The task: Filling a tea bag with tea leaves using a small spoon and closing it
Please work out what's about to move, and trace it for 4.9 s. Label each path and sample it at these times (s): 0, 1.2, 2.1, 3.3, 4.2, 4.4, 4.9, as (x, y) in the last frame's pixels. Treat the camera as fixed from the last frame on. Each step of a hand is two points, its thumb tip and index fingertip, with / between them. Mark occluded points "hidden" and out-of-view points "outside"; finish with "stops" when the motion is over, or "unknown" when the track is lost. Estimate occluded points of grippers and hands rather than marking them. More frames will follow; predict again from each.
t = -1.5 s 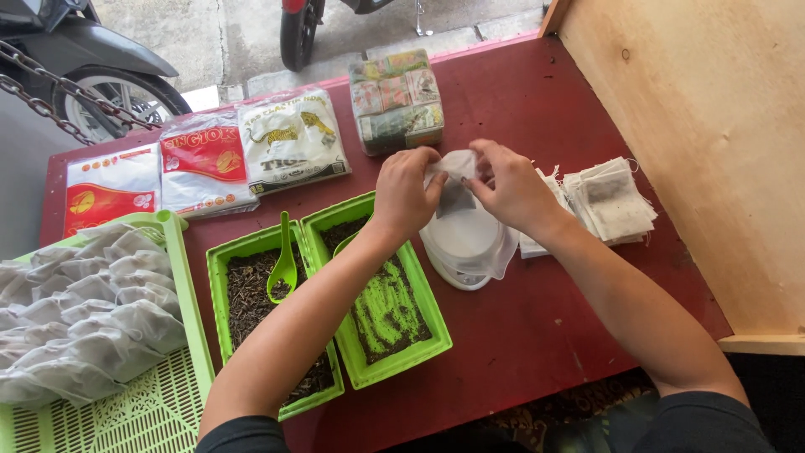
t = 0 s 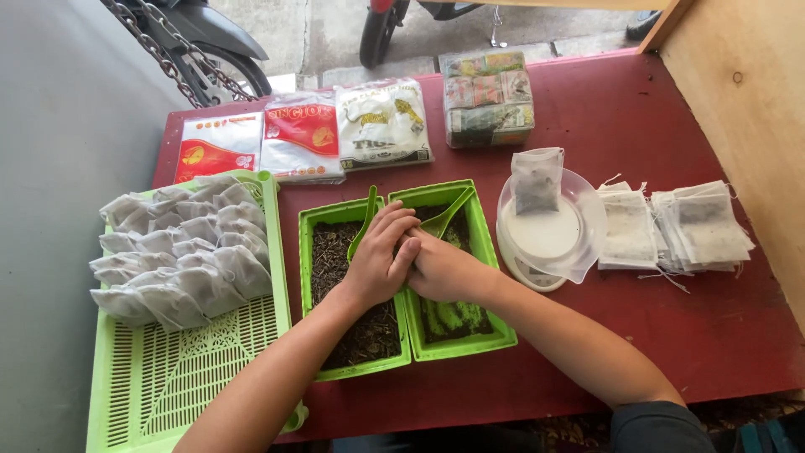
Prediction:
filled white tea bag: (537, 182) (537, 182) (537, 182) (541, 183) (516, 223) (462, 226) (406, 242)
left hand: (419, 242)/(419, 222) (419, 241)/(422, 222) (419, 242)/(421, 221) (533, 185)/(543, 138) (529, 203)/(537, 177) (461, 216)/(461, 204) (406, 267)/(403, 236)
right hand: (398, 271)/(381, 241) (409, 250)/(407, 253) (410, 251)/(413, 251) (565, 168)/(560, 160) (537, 199)/(531, 193) (480, 227)/(481, 221) (408, 261)/(395, 251)

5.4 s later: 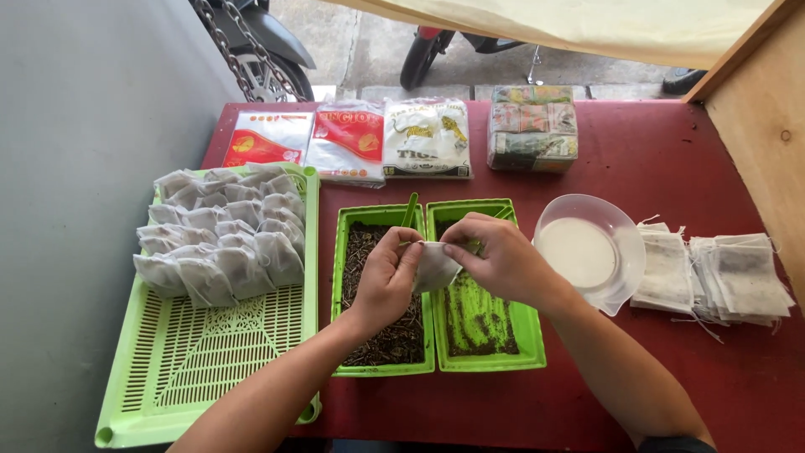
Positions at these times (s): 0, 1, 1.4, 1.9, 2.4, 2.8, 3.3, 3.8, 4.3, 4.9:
filled white tea bag: (435, 266) (433, 266) (442, 262) (448, 263) (446, 265) (444, 265) (441, 258) (372, 251) (219, 299) (170, 298)
left hand: (413, 246)/(425, 245) (414, 245)/(421, 254) (391, 239)/(396, 247) (431, 244)/(423, 204) (429, 246)/(433, 260) (421, 248)/(421, 273) (409, 227)/(417, 249) (367, 235)/(367, 233) (200, 302)/(202, 299) (138, 307)/(134, 300)
right hand: (444, 251)/(438, 247) (429, 254)/(429, 255) (443, 245)/(449, 244) (443, 243)/(441, 243) (440, 246)/(436, 244) (437, 248)/(437, 248) (437, 235)/(438, 236) (373, 230)/(371, 219) (207, 283)/(207, 279) (159, 284)/(165, 281)

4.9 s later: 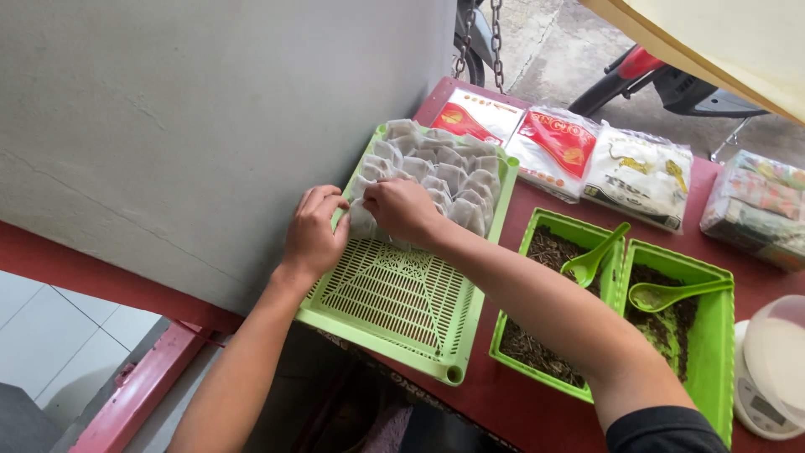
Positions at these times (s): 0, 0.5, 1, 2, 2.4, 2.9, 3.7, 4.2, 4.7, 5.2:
left hand: (346, 216)/(346, 209) (359, 210)/(358, 210) (345, 215)/(353, 194) (378, 214)/(369, 217) (373, 209)/(371, 212) (380, 232)/(380, 211) (372, 221)/(376, 207) (450, 210)/(467, 191) (738, 357)/outside outside
right hand: (366, 205)/(368, 205) (371, 202)/(380, 207) (372, 201)/(379, 206) (376, 199)/(379, 199) (376, 201)/(374, 192) (383, 200)/(381, 197) (380, 196)/(379, 194) (453, 207)/(448, 205) (765, 361)/(778, 349) outside

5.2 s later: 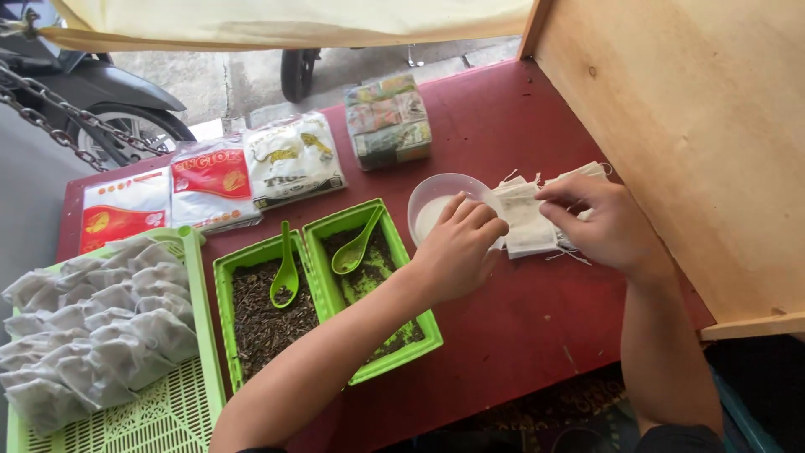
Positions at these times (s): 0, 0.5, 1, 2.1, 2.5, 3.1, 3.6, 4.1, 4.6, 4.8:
empty white drawstring tea bag: (523, 216) (523, 216) (503, 195) (320, 262) (320, 281) (321, 276) (318, 278) stops
left hand: (491, 255)/(502, 234) (512, 249)/(507, 216) (501, 239)/(497, 214) (301, 276)/(297, 260) (284, 274)/(290, 272) (272, 278)/(273, 276) (265, 278)/(269, 278) (273, 280)/(274, 280) (270, 278)/(272, 280) (267, 277)/(270, 279)
right hand: (545, 204)/(536, 196) (512, 247)/(516, 222) (511, 226)/(514, 222) (311, 255)/(305, 244) (298, 273)/(287, 267) (299, 289)/(282, 271) (300, 289)/(282, 277) (300, 293)/(283, 278) (301, 291)/(292, 281) (300, 287)/(291, 274)

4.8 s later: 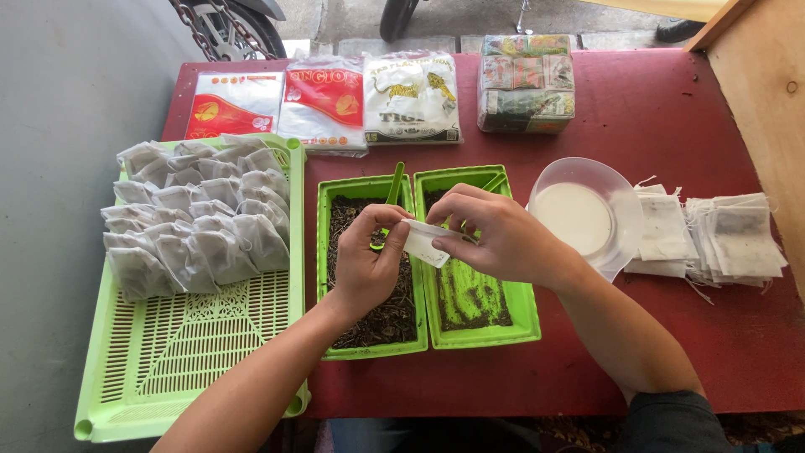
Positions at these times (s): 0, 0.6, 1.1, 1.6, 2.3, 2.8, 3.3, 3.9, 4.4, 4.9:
left hand: (404, 220)/(404, 223) (407, 222)/(406, 226) (408, 224)/(407, 228) (405, 222)/(405, 225) (452, 266)/(398, 182) (408, 248)/(396, 183) (428, 256)/(434, 214) (425, 258)/(423, 201) (429, 262)/(434, 214) (432, 261)/(433, 228)
right hand: (436, 243)/(432, 227) (433, 244)/(427, 228) (429, 254)/(419, 243) (434, 270)/(423, 248) (428, 235)/(426, 243) (436, 243)/(441, 238) (423, 258)/(411, 251) (427, 254)/(417, 244) (421, 282)/(431, 273) (418, 268)/(428, 270)

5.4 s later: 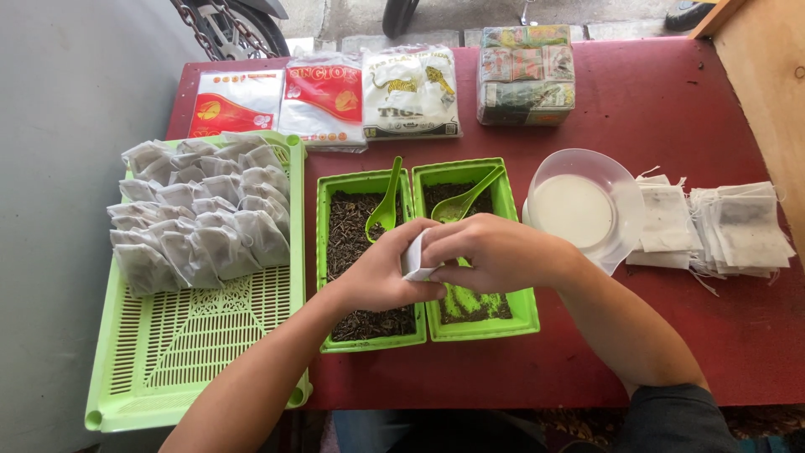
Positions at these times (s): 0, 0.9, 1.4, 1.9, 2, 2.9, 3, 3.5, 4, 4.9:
empty white drawstring tea bag: (416, 257) (392, 224) (399, 231) (412, 240) (416, 242) stops
green plastic spoon: (462, 203) (453, 210) (455, 208) (452, 209) (456, 216) (461, 212) (459, 235) (457, 258) (449, 216) (455, 256)
left hand: (445, 294)/(450, 243) (418, 229)/(408, 228) (429, 233)/(419, 231) (431, 244)/(424, 242) (427, 249)/(419, 245) (428, 249)/(414, 246) (426, 248)/(413, 245) (428, 247)/(415, 246) (425, 250)/(413, 248) (423, 252)/(416, 248)
right hand: (430, 277)/(432, 277) (471, 206)/(466, 200) (490, 201)/(479, 193) (477, 210)/(479, 211) (477, 210)/(481, 212) (485, 204)/(483, 208) (479, 219)/(476, 226) (467, 236)/(464, 246) (469, 204)/(469, 210) (473, 235)/(475, 245)

